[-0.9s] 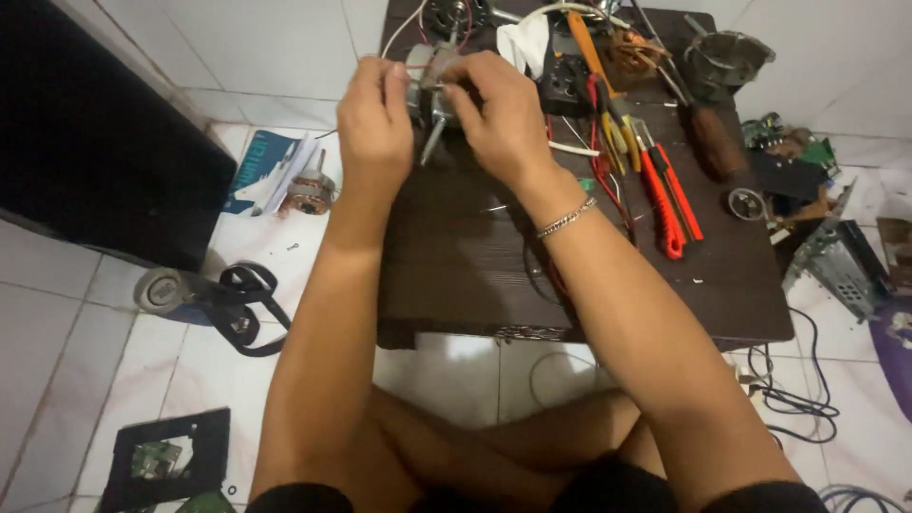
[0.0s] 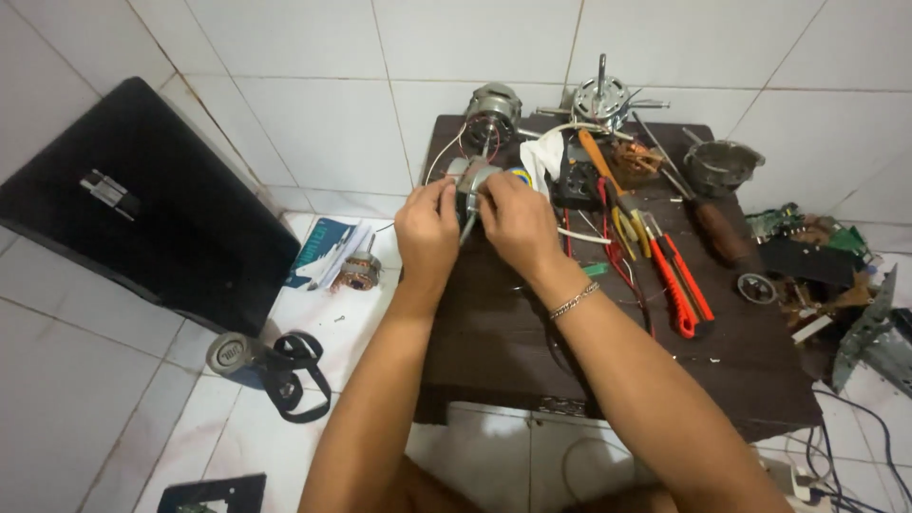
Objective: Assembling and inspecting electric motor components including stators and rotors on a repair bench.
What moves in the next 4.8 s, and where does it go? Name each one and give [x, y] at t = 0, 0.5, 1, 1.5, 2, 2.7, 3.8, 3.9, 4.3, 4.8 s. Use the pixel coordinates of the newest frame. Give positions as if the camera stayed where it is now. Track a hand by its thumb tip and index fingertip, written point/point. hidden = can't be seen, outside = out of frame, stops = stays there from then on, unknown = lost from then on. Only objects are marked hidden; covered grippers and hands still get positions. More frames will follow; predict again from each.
large screwdriver with brown wooden handle: [697, 204] [697, 204] [697, 204] [697, 204] [697, 204] [701, 210] [647, 191] [639, 193] [632, 209] [628, 213]
right hand: [480, 199]/[484, 195] [478, 198]/[483, 192] [483, 195]/[476, 182] [480, 198]/[493, 197] [477, 205]/[480, 199] [699, 231]/[724, 221] [624, 190]/[620, 167] [624, 195]/[616, 182] [603, 212]/[601, 204] [598, 216]/[592, 207]

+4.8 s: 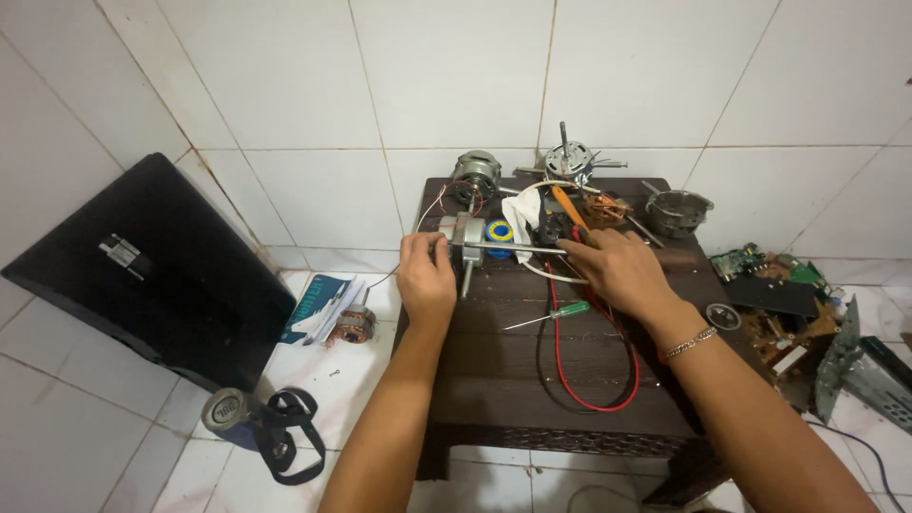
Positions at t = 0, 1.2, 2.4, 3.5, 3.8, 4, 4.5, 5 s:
large screwdriver with brown wooden handle: [598, 255] [590, 256] [602, 240] [605, 242] [602, 243] [602, 237] [605, 245] [605, 238]
right hand: [572, 259]/[566, 251] [562, 261]/[567, 255] [547, 244]/[555, 246] [532, 245]/[534, 237] [535, 246]/[545, 247] [536, 246]/[546, 245] [534, 245]/[544, 245] [527, 244]/[535, 243]

